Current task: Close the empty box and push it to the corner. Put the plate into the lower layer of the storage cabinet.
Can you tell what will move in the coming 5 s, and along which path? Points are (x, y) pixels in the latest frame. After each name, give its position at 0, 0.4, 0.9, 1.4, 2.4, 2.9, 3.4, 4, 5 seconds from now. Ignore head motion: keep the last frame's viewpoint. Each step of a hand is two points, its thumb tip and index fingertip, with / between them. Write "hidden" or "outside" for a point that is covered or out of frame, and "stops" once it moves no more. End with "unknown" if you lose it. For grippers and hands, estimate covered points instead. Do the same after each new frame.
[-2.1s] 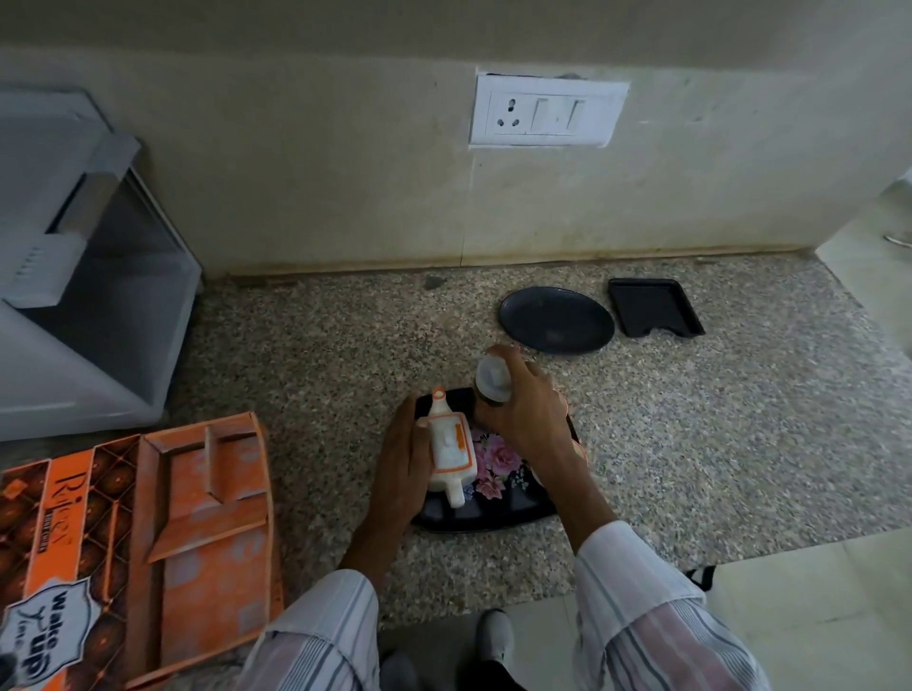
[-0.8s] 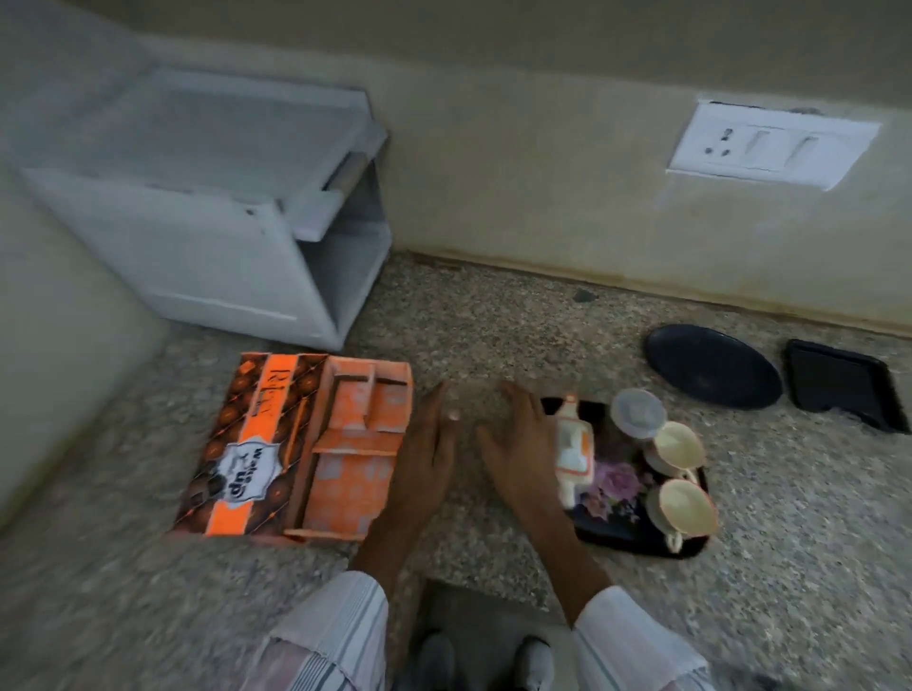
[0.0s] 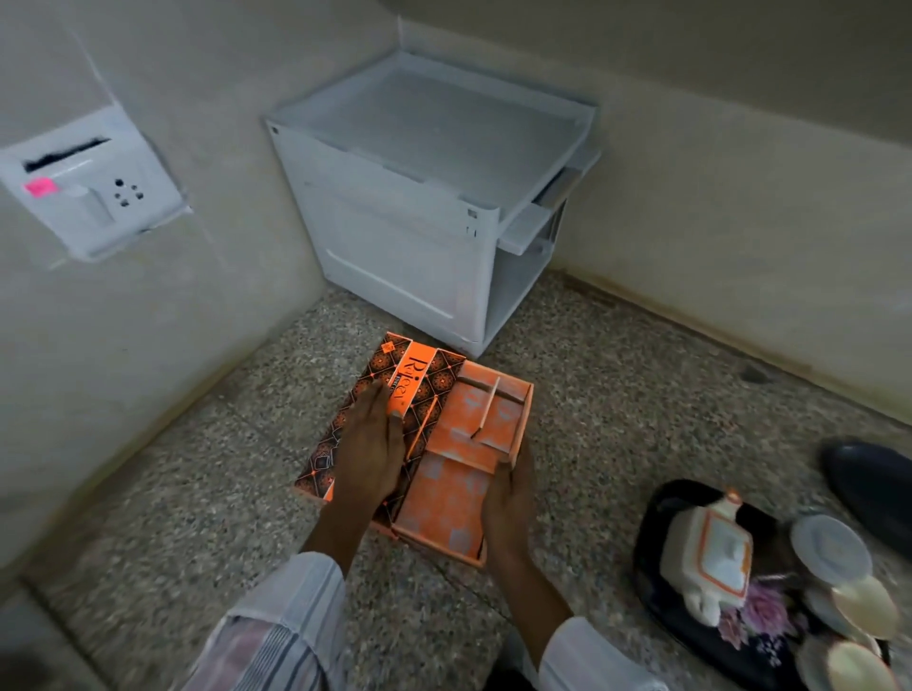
orange patterned cardboard box: (420, 445) (388, 425) (387, 422) (389, 414) (271, 330) (264, 328) (291, 325) stops
left hand: (392, 412)/(386, 391) (400, 410)/(390, 392) (352, 396)/(336, 396) (351, 386)/(355, 394) (267, 325)/(249, 308) (267, 326)/(251, 306) (408, 361)/(409, 354) (532, 379)/(525, 372) (749, 416)/(747, 377)
right hand: (505, 451)/(519, 434) (436, 424)/(447, 409) (439, 422)/(444, 403) (413, 404)/(419, 387) (270, 317)/(301, 316) (275, 322)/(304, 316) (434, 373)/(441, 370) (540, 390)/(542, 387) (835, 419)/(827, 405)

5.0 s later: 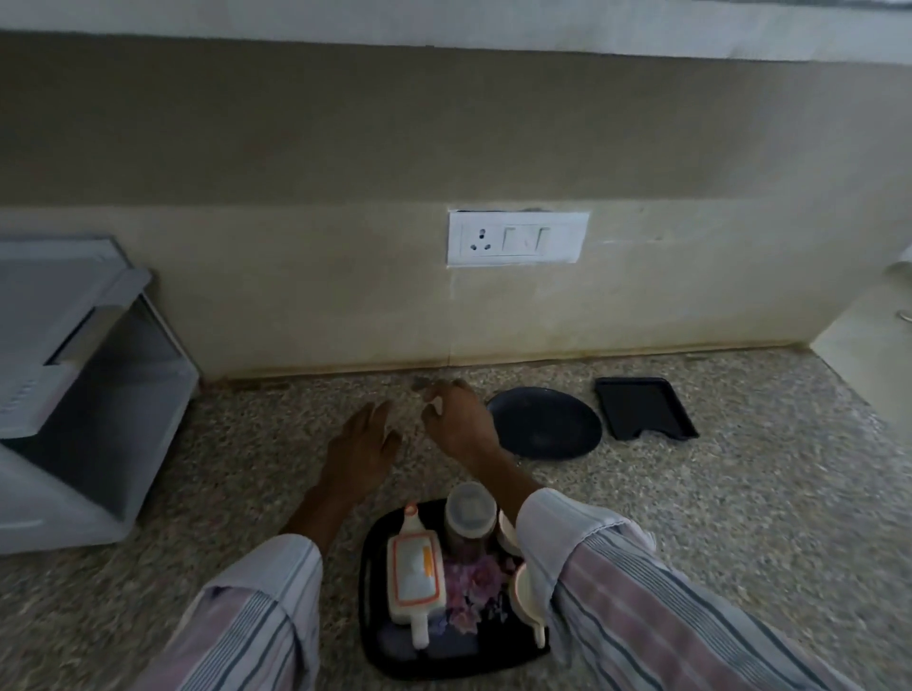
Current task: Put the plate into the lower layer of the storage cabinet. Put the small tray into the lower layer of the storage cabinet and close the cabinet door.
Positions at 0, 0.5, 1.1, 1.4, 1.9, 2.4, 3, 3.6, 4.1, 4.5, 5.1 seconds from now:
black oval plate: (544, 423) (544, 423) (540, 424) (524, 420) (451, 390) (278, 402) (148, 425) (107, 440) (98, 443) stops
left hand: (396, 433)/(386, 400) (448, 431)/(441, 401) (473, 437)/(458, 409) (471, 429)/(454, 408) (345, 375)/(340, 354) (101, 344)/(103, 320) (54, 346)/(39, 310) (51, 346)/(45, 311) (85, 336)/(83, 328) (319, 410)/(308, 399) (532, 392)/(516, 363)
right hand: (432, 407)/(428, 397) (550, 424)/(550, 412) (576, 442)/(599, 419) (571, 432)/(571, 422) (499, 388)/(499, 376) (345, 395)/(353, 380) (220, 411)/(245, 398) (133, 431)/(162, 413) (200, 442)/(212, 433) (368, 411)/(372, 401) (580, 397)/(577, 393)

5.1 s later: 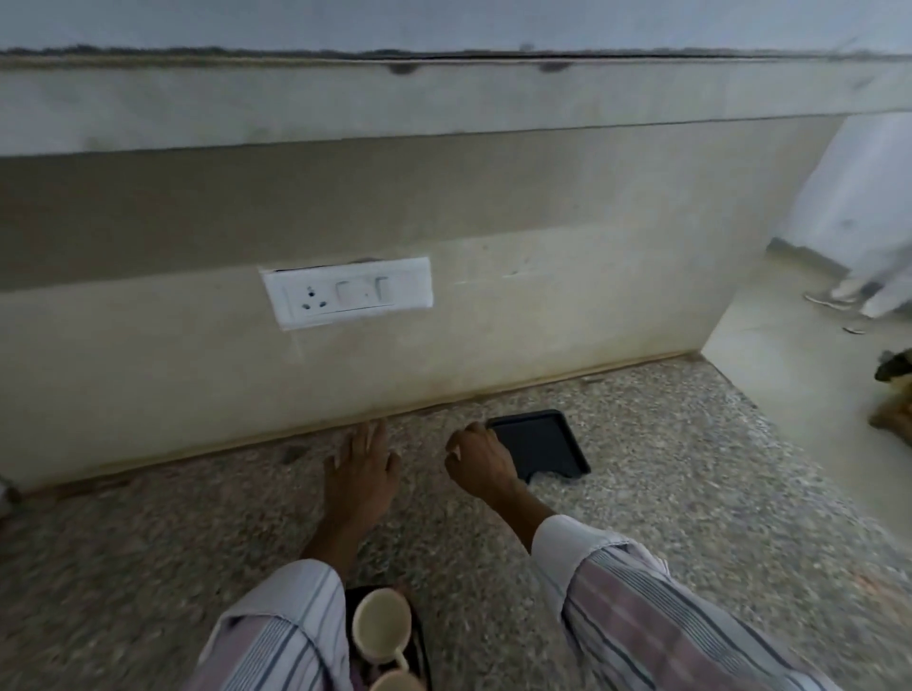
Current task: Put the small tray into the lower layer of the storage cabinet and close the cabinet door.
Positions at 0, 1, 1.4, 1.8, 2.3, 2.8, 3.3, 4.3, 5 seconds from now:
small black notched tray: (539, 443) (517, 449) (507, 449) (423, 431) (225, 504) (74, 535) outside outside hidden
left hand: (396, 457)/(380, 424) (468, 489)/(457, 477) (457, 474)/(449, 451) (352, 453)/(347, 435) (56, 546)/(75, 507) outside outside outside outside
right hand: (450, 454)/(451, 448) (549, 455)/(560, 441) (548, 452)/(553, 438) (467, 430)/(465, 401) (256, 504)/(265, 465) (101, 529)/(120, 486) outside/(28, 500) outside outside

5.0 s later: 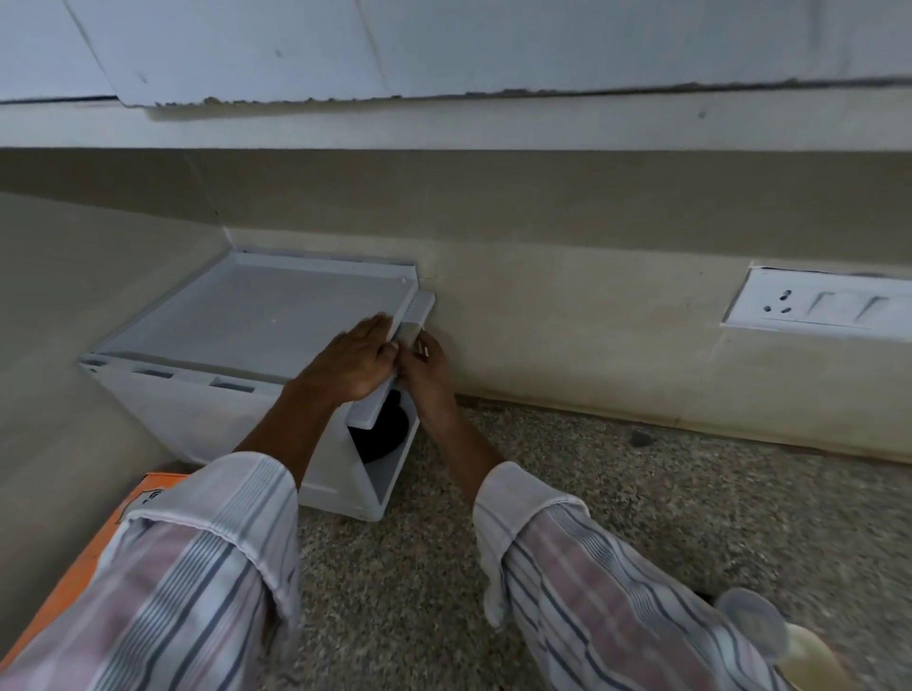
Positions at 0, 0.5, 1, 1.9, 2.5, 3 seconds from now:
white ribbed cabinet door: (399, 353) (438, 369) (439, 393) (405, 396) (401, 405) (400, 404)
right hand: (396, 345)/(401, 335) (478, 356)/(491, 336) (494, 398)/(498, 405) (410, 409)/(401, 411) (413, 396)/(408, 399) (405, 418)/(404, 411)

